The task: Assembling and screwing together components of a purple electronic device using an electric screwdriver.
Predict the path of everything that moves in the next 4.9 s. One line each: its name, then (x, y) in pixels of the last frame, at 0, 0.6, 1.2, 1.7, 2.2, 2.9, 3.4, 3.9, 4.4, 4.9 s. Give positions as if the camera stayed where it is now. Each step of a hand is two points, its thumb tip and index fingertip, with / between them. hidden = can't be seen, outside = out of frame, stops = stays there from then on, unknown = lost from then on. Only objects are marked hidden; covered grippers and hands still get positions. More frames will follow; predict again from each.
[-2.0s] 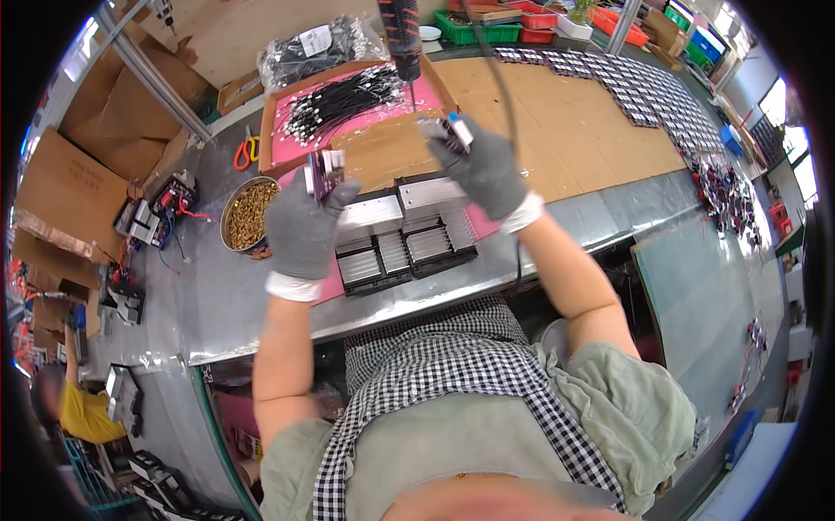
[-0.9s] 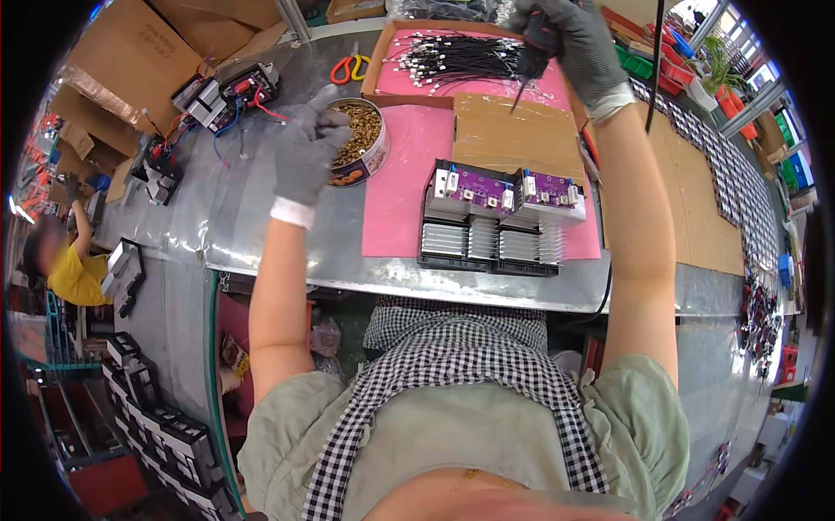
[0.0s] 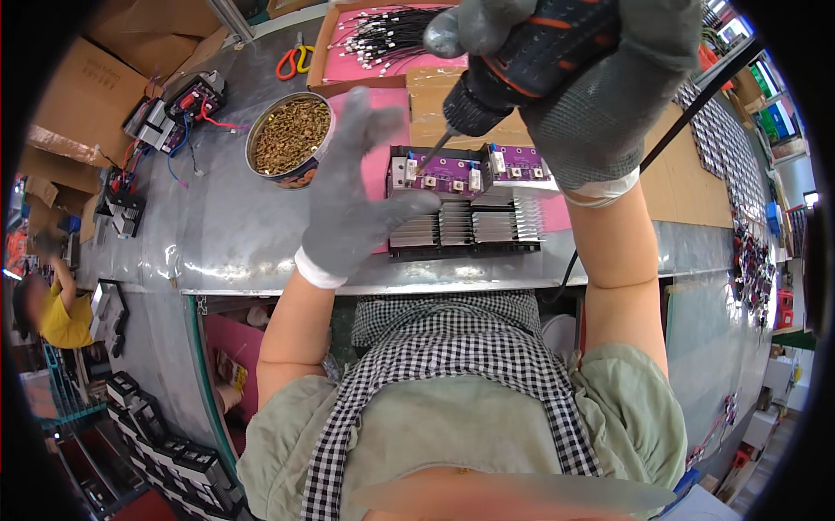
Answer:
orange and black electric screwdriver: (548, 46) (585, 56) (561, 55) (517, 28) (534, 26) (578, 2) (535, 25) (535, 35) (538, 48) (529, 25)
left hand: (423, 185)/(368, 96) (432, 205)/(434, 174) (436, 203)/(440, 174) (313, 151)/(316, 136) (294, 129)/(286, 119) (389, 198)/(373, 158) (437, 189)/(411, 138) (439, 189)/(422, 154) (306, 138)/(305, 139) (296, 132)/(291, 133)

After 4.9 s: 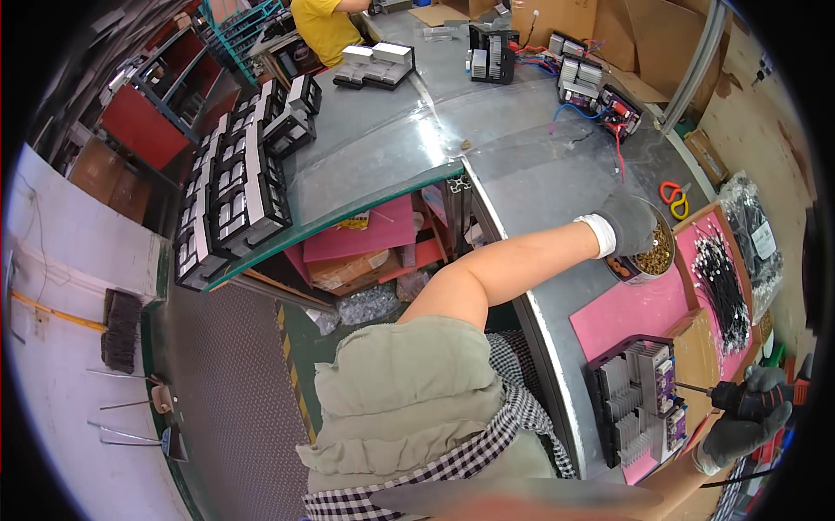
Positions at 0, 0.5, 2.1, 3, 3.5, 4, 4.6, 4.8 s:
orange and black electric screwdriver: (763, 397) (780, 398) (768, 389) (767, 411) (765, 419) (751, 417) stops
left hand: (643, 240)/(637, 233) (655, 297)/(644, 284) (650, 386)/(667, 340) (649, 386)/(664, 345) (645, 377)/(663, 342) (653, 375)/(665, 338) (640, 232)/(639, 229) (664, 259)/(662, 255)

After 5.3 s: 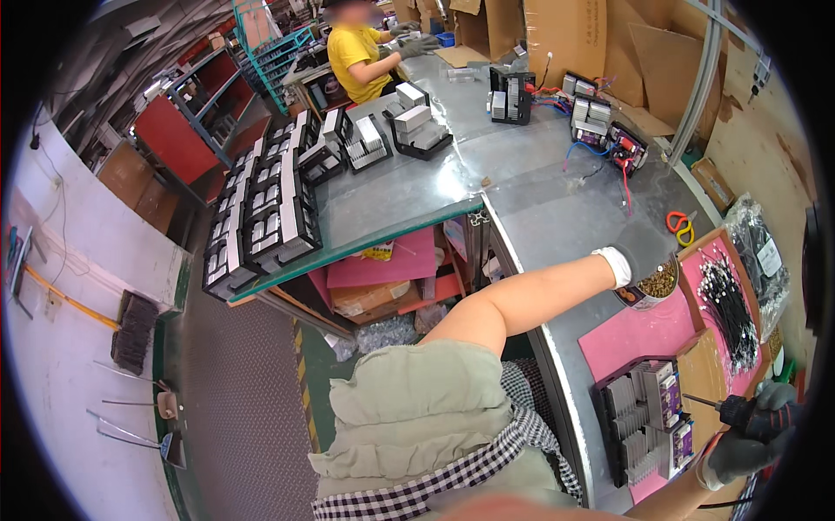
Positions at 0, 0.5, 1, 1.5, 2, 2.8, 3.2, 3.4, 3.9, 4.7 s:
left hand: (663, 258)/(664, 249) (677, 308)/(688, 287) (686, 360)/(698, 335) (692, 413)/(718, 374) (655, 450)/(671, 450) (688, 364)/(707, 355) (629, 245)/(625, 237) (650, 238)/(644, 233) (692, 376)/(699, 359) (703, 399)/(711, 385)

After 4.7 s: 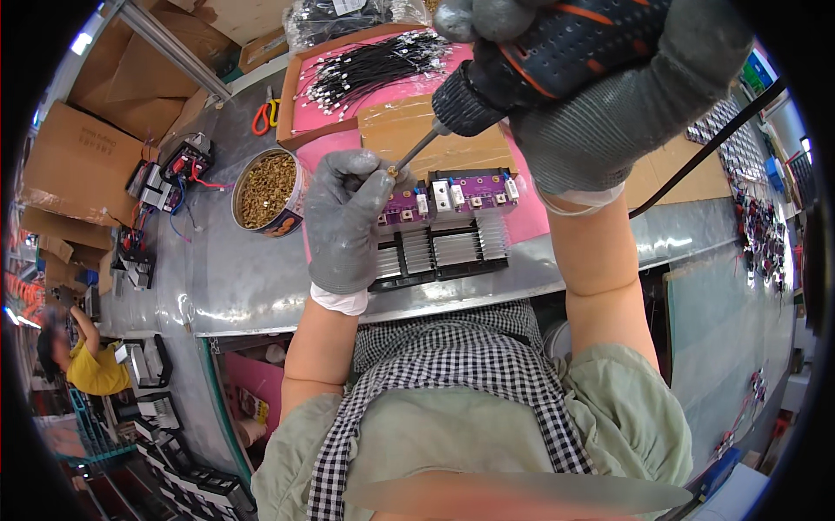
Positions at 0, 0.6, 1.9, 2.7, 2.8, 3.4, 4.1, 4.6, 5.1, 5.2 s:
orange and black electric screwdriver: (574, 46) (577, 74) (512, 59) (485, 68) (487, 70) (513, 73) (508, 57) (542, 64) (555, 65) (564, 66)
left hand: (380, 179)/(370, 160) (466, 215)/(446, 162) (261, 199)/(257, 185) (355, 197)/(337, 159) (358, 202)/(342, 160) (427, 205)/(382, 129) (475, 212)/(437, 134) (470, 214)/(443, 143) stops
right hand: outside (661, 99)/outside (546, 25)/(497, 52) outside outside outside (559, 115)/outside (562, 15)/(539, 5) (641, 62)/(523, 32) (667, 64)/(544, 59)

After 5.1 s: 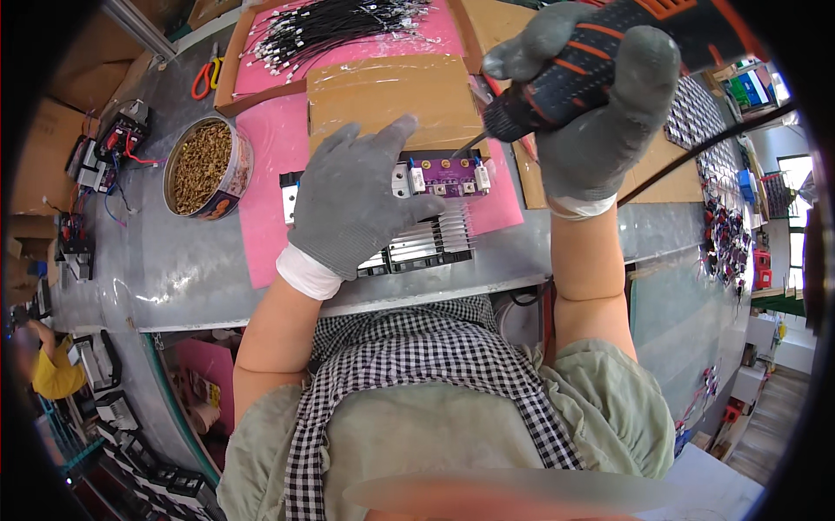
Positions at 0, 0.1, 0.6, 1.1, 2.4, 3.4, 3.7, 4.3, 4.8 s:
orange and black electric screwdriver: (600, 59) (602, 62) (584, 53) hidden hidden hidden hidden hidden hidden
small purple circuit board: (291, 202) (291, 202) (291, 202) (359, 216) hidden hidden hidden hidden hidden
black housing with aluminium heat sinks: (373, 262) (373, 262) (373, 262) (358, 260) (348, 191) stops
black housing with aluminium heat sinks: (433, 232) (433, 232) (433, 232) (435, 240) (433, 165) stops
large purple circuit board with red and blue wires: hidden hidden hidden hidden (721, 245) (715, 260) (695, 287) (685, 283) (685, 283)
large purple circuit board with red coil and wires: hidden hidden hidden hidden hidden hidden (723, 230) (702, 295) (699, 266)
left hand: (429, 202)/(407, 118) (428, 204)/(405, 120) (430, 203)/(401, 121) (354, 238)/(349, 164) (349, 251)/(345, 240) (324, 246)/(316, 237) (322, 222)/(330, 212) (291, 240)/(294, 227) (566, 349)/(594, 199)
right hand: (709, 96)/(556, 2) (736, 110)/(582, 45) (681, 9)/outside (438, 204)/(443, 132) (686, 263)/(685, 261) (678, 277)/(677, 276) (661, 326)/(672, 325) (686, 296)/(719, 281) (671, 295)/(749, 226)

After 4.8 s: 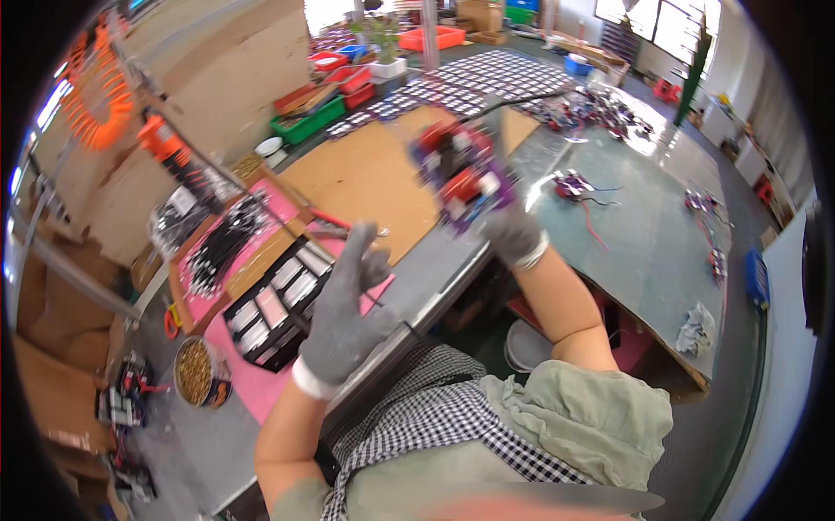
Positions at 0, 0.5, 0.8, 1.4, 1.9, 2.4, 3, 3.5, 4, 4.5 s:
orange and black electric screwdriver: (176, 159) (176, 159) (176, 159) (176, 159) (204, 129) (238, 133) (226, 150) (182, 240) (185, 245) (204, 233)
large purple circuit board with red coil and wires: (463, 176) (243, 321) (191, 361) (254, 299) (262, 308) (253, 318) (253, 318) (253, 318) (253, 318) (267, 314)
left hand: (402, 309)/(356, 228) (282, 327)/(227, 280) (278, 331)/(239, 287) (282, 323)/(240, 285) (279, 323)/(249, 307) (205, 382)/(199, 378) (187, 378)/(185, 372) (257, 349)/(227, 330) (253, 352)/(216, 330) (284, 326)/(225, 284)
right hand: (453, 213)/(482, 107) (279, 365)/(187, 261) (192, 383)/(161, 357) (280, 175)/(267, 150) (202, 157)/(223, 97) (243, 168)/(241, 106) (187, 139)/(200, 101) (117, 227)/(123, 182) (129, 230)/(124, 183) (184, 197)/(192, 187)

